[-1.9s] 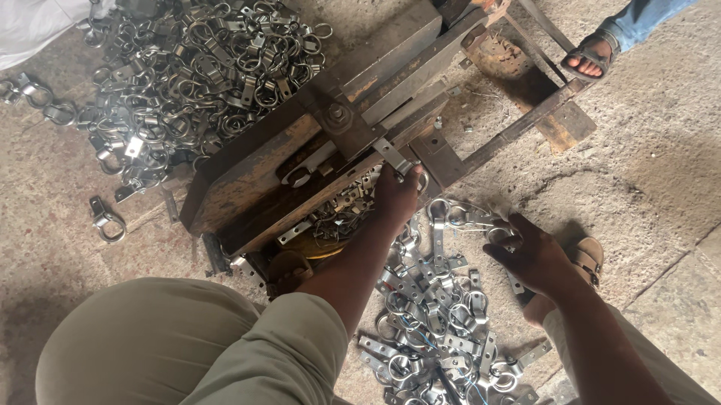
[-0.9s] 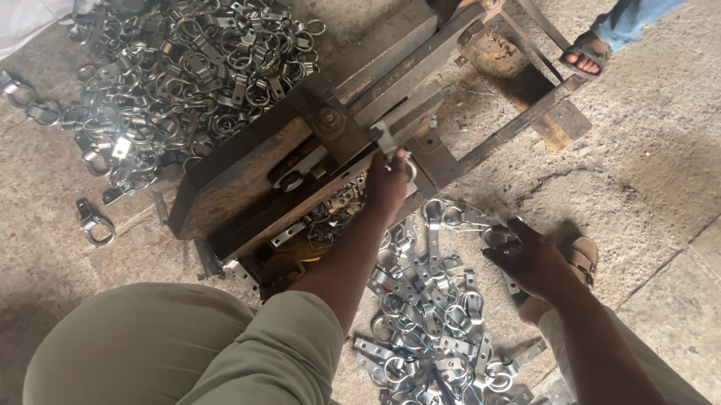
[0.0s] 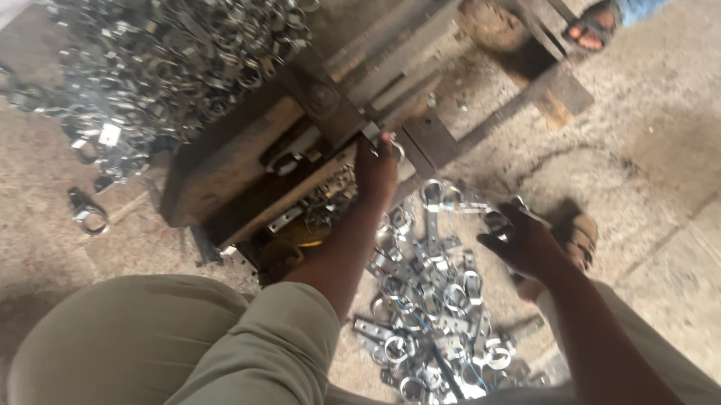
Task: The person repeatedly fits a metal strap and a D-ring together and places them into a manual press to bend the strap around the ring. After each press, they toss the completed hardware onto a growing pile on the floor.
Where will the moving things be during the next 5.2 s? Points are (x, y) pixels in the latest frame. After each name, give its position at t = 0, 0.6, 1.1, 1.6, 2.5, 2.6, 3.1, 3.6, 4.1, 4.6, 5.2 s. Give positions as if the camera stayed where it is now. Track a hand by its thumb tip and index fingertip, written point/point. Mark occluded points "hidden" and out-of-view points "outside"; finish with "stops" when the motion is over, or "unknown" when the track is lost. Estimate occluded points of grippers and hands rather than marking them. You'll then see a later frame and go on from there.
metal strap with ring: (381, 138) (383, 143) (374, 145) (457, 30) hidden hidden hidden hidden hidden hidden hidden
metal strap with ring: hidden hidden hidden hidden (417, 150) (403, 143) (396, 144) (395, 146) (397, 136) (391, 123) (388, 135)
left hand: (386, 133)/(369, 132) (387, 133)/(376, 135) (384, 142)/(373, 144) (468, 88)/(436, 80) (415, 152)/(421, 161) (403, 144)/(408, 156) (391, 139)/(397, 147) (388, 139)/(396, 148) (417, 150)/(401, 145) (404, 129)/(401, 130) (392, 134)/(388, 135)
right hand: (482, 241)/(493, 208) (418, 260)/(429, 236) (416, 259)/(428, 229) (477, 238)/(485, 202) (633, 223)/(671, 173) (626, 227)/(656, 180) (587, 233)/(607, 185) (578, 237)/(593, 186) (568, 240)/(586, 194) (561, 249)/(576, 214) (553, 251)/(573, 218)

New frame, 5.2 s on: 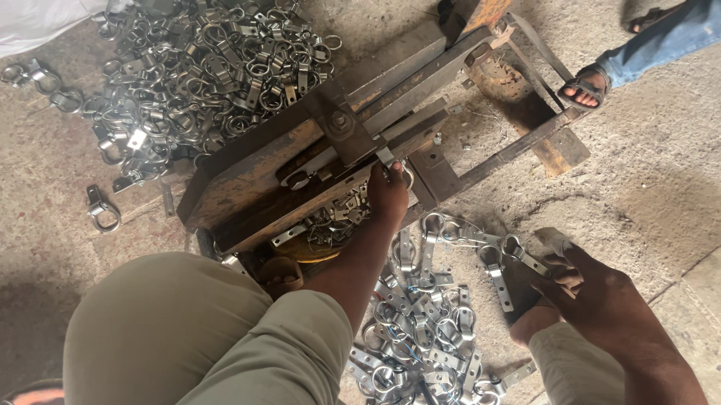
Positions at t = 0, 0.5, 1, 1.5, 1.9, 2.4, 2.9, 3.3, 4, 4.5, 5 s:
metal strap with ring: (392, 164) (394, 161) (439, 96) hidden hidden hidden hidden hidden hidden hidden hidden
metal strap with ring: hidden hidden hidden hidden hidden (495, 306) (503, 272) (513, 229) (391, 167) (394, 174) (391, 174)
left hand: (397, 164)/(392, 164) (398, 162)/(393, 159) (437, 127)/(414, 113) (401, 284)/(399, 255) (407, 277)/(405, 255) (491, 297)/(494, 288) (583, 260)/(588, 250) (505, 228)/(508, 219) (407, 168)/(397, 173) stops
right hand: (535, 279)/(553, 251) (532, 278)/(546, 243) (530, 274)/(545, 246) (545, 289)/(550, 259) (552, 291)/(552, 249) (544, 282)/(554, 262) (573, 234)/(540, 234) (529, 227)/(564, 202) (498, 237)/(510, 232) (491, 236)/(499, 227) (489, 236)/(499, 227)

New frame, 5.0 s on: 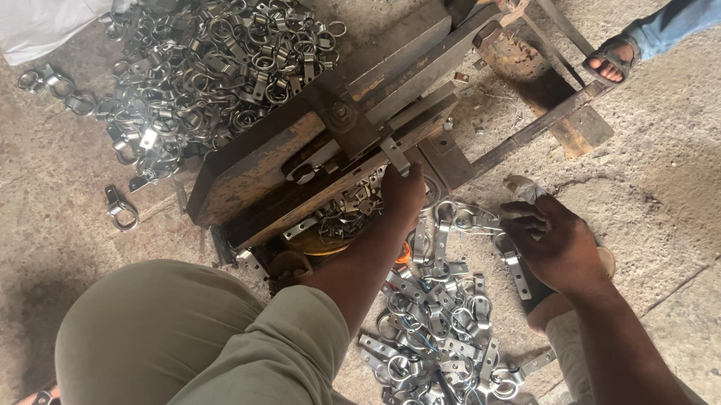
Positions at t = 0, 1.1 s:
left hand: (419, 162)/(411, 163) (406, 152)/(402, 156)

